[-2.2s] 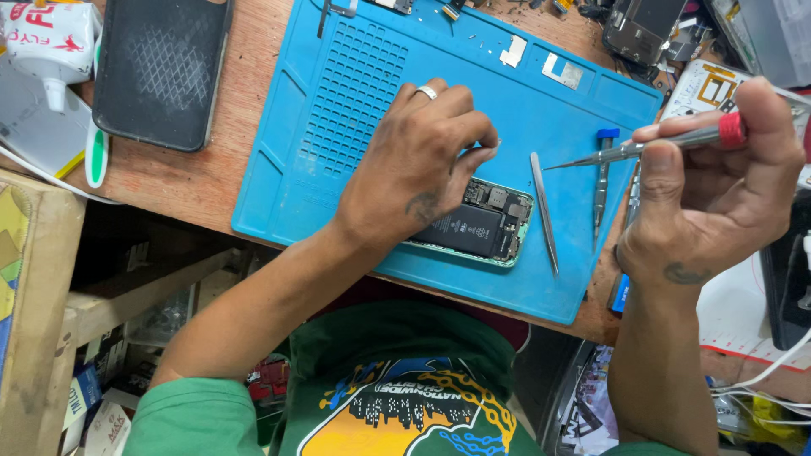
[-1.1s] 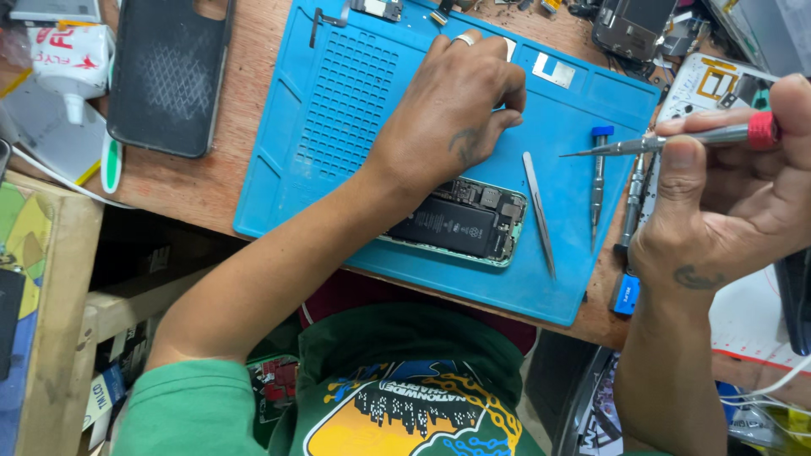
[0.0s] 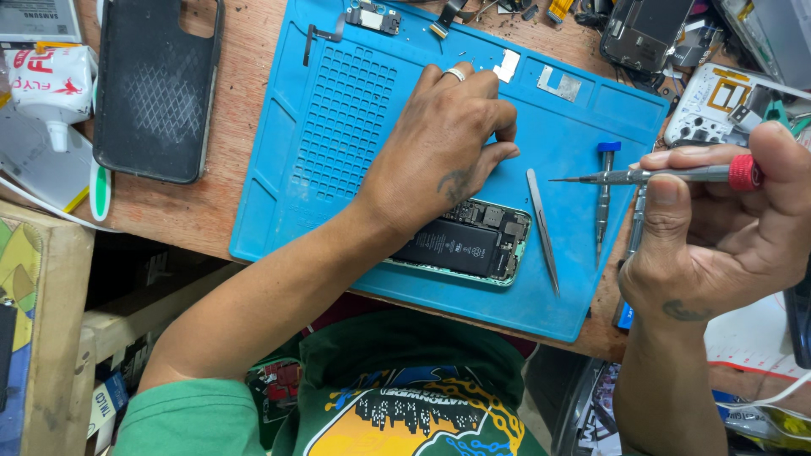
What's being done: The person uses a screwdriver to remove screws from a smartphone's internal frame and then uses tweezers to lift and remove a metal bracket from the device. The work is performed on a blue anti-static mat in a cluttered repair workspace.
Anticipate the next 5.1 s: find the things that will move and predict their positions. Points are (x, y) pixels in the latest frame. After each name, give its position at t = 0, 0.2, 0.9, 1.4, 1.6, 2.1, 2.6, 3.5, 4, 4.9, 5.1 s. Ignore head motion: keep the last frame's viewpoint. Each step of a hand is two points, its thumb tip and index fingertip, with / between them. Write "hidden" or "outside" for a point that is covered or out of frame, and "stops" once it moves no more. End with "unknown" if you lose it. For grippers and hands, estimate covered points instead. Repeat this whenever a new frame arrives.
red-capped precision screwdriver: (654, 176) (652, 177) (645, 178) (651, 173) (653, 172) (648, 168) (658, 168) (589, 203) (584, 166) stops
left hand: (519, 156)/(498, 146) (516, 158)/(499, 146) (516, 158)/(508, 149) (498, 121)/(500, 122) (497, 101)/(500, 102) (496, 85)/(497, 79) (496, 89)/(496, 83) (490, 88)/(489, 81) (489, 89)/(484, 83) (481, 77)/(469, 77) (478, 77)/(466, 77)
right hand: (660, 189)/(743, 154) (662, 190)/(741, 156) (650, 185)/(732, 154) (657, 183)/(737, 154) (658, 180)/(741, 151) (651, 175)/(725, 147) (653, 177)/(733, 142) (577, 176)/(610, 127) (589, 174)/(621, 130) (477, 183)/(498, 167) (481, 186)/(508, 170)

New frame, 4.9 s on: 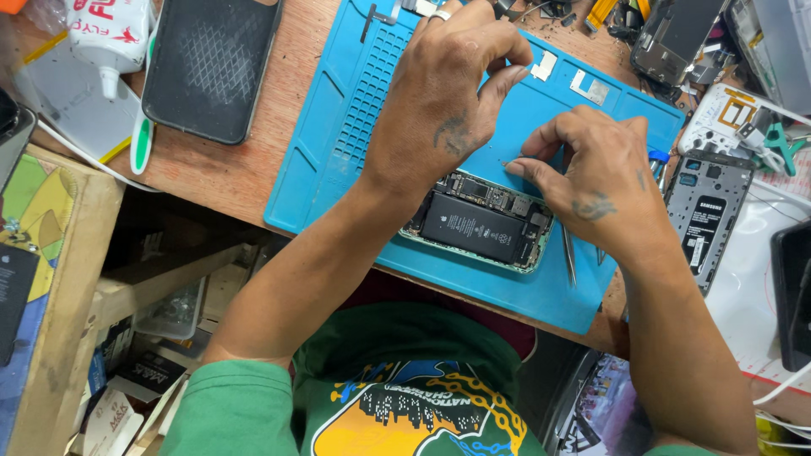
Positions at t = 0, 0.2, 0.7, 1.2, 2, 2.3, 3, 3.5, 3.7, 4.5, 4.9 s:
red-capped precision screwdriver: (615, 159) (615, 159) (615, 159) (615, 159) (615, 159) (615, 159) (615, 159) (615, 159) (615, 159) (649, 183) (663, 171)
small L-shaped metal bracket: (508, 165) (509, 166) (512, 199) (503, 203) (498, 204) (497, 203) (499, 208) hidden hidden hidden hidden
left hand: (529, 69)/(518, 68) (526, 69)/(516, 68) (528, 70)/(517, 67) (528, 70)/(515, 71) (531, 72)/(515, 73) (532, 71)/(515, 73) (538, 69)/(521, 70) (495, 254)/(494, 230) (489, 251)/(496, 221) (470, 231)/(478, 214) (480, 241)/(494, 216)
right hand: (506, 173)/(527, 160) (509, 177)/(536, 164) (519, 212)/(522, 192) (512, 213)/(513, 196) (505, 210)/(512, 197) (504, 210)/(512, 196) (555, 180)/(557, 165) (648, 172)/(661, 158) (653, 185)/(665, 170) (642, 165)/(681, 109) (667, 159)/(660, 156)

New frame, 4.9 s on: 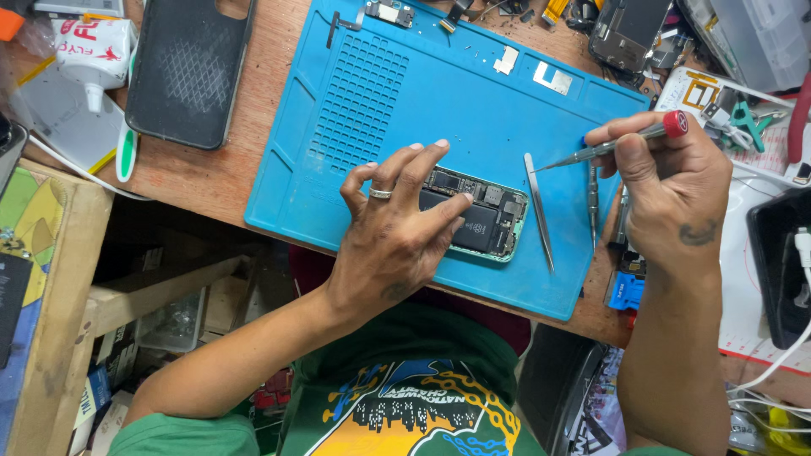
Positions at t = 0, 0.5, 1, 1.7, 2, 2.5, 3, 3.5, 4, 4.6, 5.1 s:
red-capped precision screwdriver: (612, 146) (618, 137) (574, 182) (541, 139) stops
blue-capped precision screwdriver: (593, 196) (593, 196) (593, 196) (622, 168) (565, 157) (587, 134) (479, 138) (517, 132) (545, 144) (505, 172) (514, 180)
left hand: (456, 227)/(467, 202) (454, 226)/(463, 201) (453, 226)/(461, 201) (445, 225)/(459, 202) (458, 233)/(471, 202) (459, 232)/(469, 201) (456, 233)/(465, 201) (459, 233)/(468, 201) (452, 224)/(456, 191) (461, 238)/(452, 226) (461, 238)/(451, 228)
right hand: (619, 136)/(616, 135) (612, 129)/(670, 87) (571, 162)/(608, 120) (652, 152)/(672, 113) (595, 148)/(635, 123) (576, 156)/(683, 107) (498, 158)/(566, 110) (536, 153)/(617, 100) (546, 157)/(618, 96) (521, 181)/(576, 121) (529, 189)/(602, 130)

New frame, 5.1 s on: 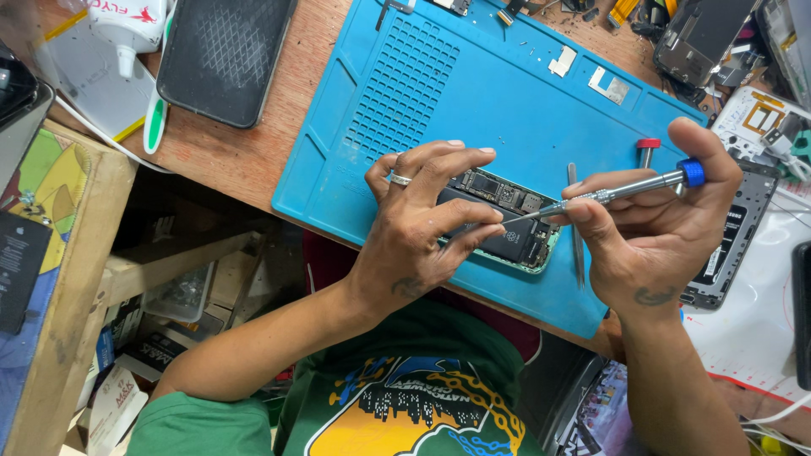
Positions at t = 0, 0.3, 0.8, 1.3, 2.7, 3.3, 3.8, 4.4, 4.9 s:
blue-capped precision screwdriver: (606, 195) (604, 199) (603, 201) (603, 209) (597, 200) (596, 200) (583, 217) (571, 226) (571, 226)
left hand: (500, 240)/(490, 228) (500, 240)/(490, 228) (500, 242)/(487, 230) (500, 242)/(487, 230) (475, 234)/(497, 209) stops
right hand: (578, 196)/(668, 142) (575, 200)/(669, 147) (574, 203)/(667, 152) (570, 215)/(676, 158) (559, 205)/(654, 161) (556, 206)/(652, 160) (544, 225)/(630, 175) (538, 227)/(607, 185) (537, 229)/(609, 189)

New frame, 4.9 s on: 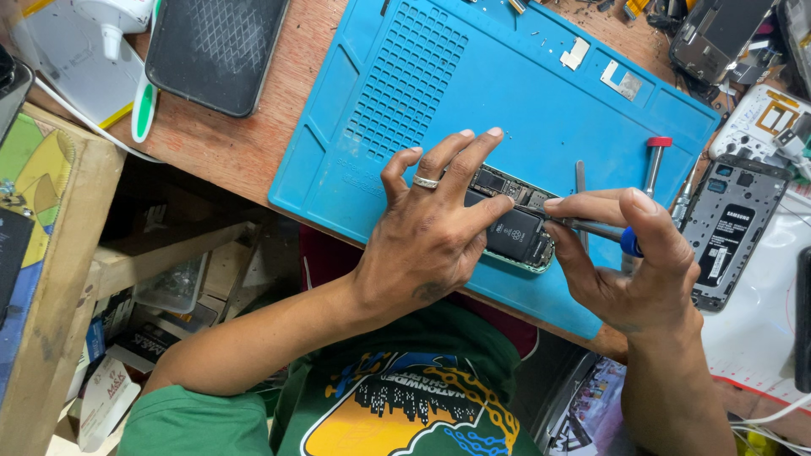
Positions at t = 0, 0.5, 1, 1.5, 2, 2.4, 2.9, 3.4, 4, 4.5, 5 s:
right hand: (547, 226)/(633, 188) (549, 224)/(638, 185) (550, 221)/(647, 179) (556, 221)/(656, 168) (554, 222)/(652, 170) (554, 222)/(654, 174) (548, 226)/(625, 196) (549, 226)/(610, 200) (557, 219)/(607, 183) (554, 216)/(609, 185) (555, 213)/(596, 184)

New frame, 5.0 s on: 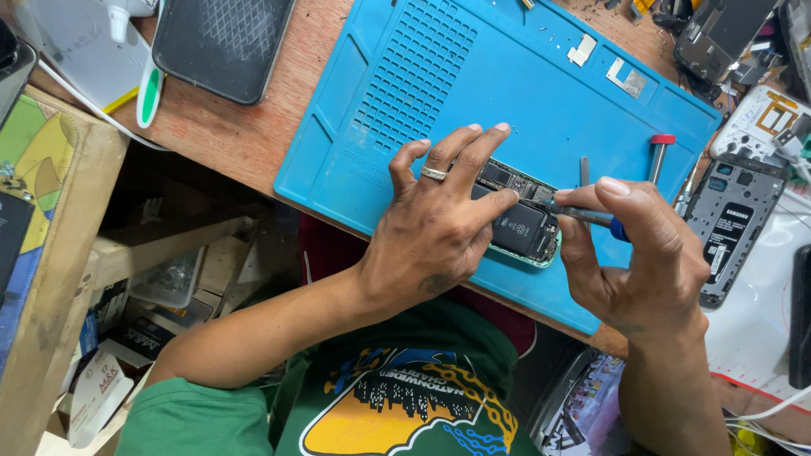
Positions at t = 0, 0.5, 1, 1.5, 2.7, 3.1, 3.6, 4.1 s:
blue-capped precision screwdriver: (582, 214) (712, 166) (604, 164) (637, 166) (625, 190) (625, 194) (623, 197) (646, 196)
left hand: (486, 223)/(510, 198) (481, 222)/(509, 193) (477, 215)/(503, 184) (502, 199)/(501, 166) (510, 214)/(502, 199) (510, 211)/(500, 199) (509, 212)/(496, 197) (507, 210)/(495, 190)
right hand: (562, 208)/(608, 177) (642, 176)/(747, 149) (578, 169)/(651, 155) (619, 174)/(698, 146) (610, 192)/(696, 160) (608, 196)/(694, 167) (603, 200)/(694, 170) (621, 203)/(712, 174)

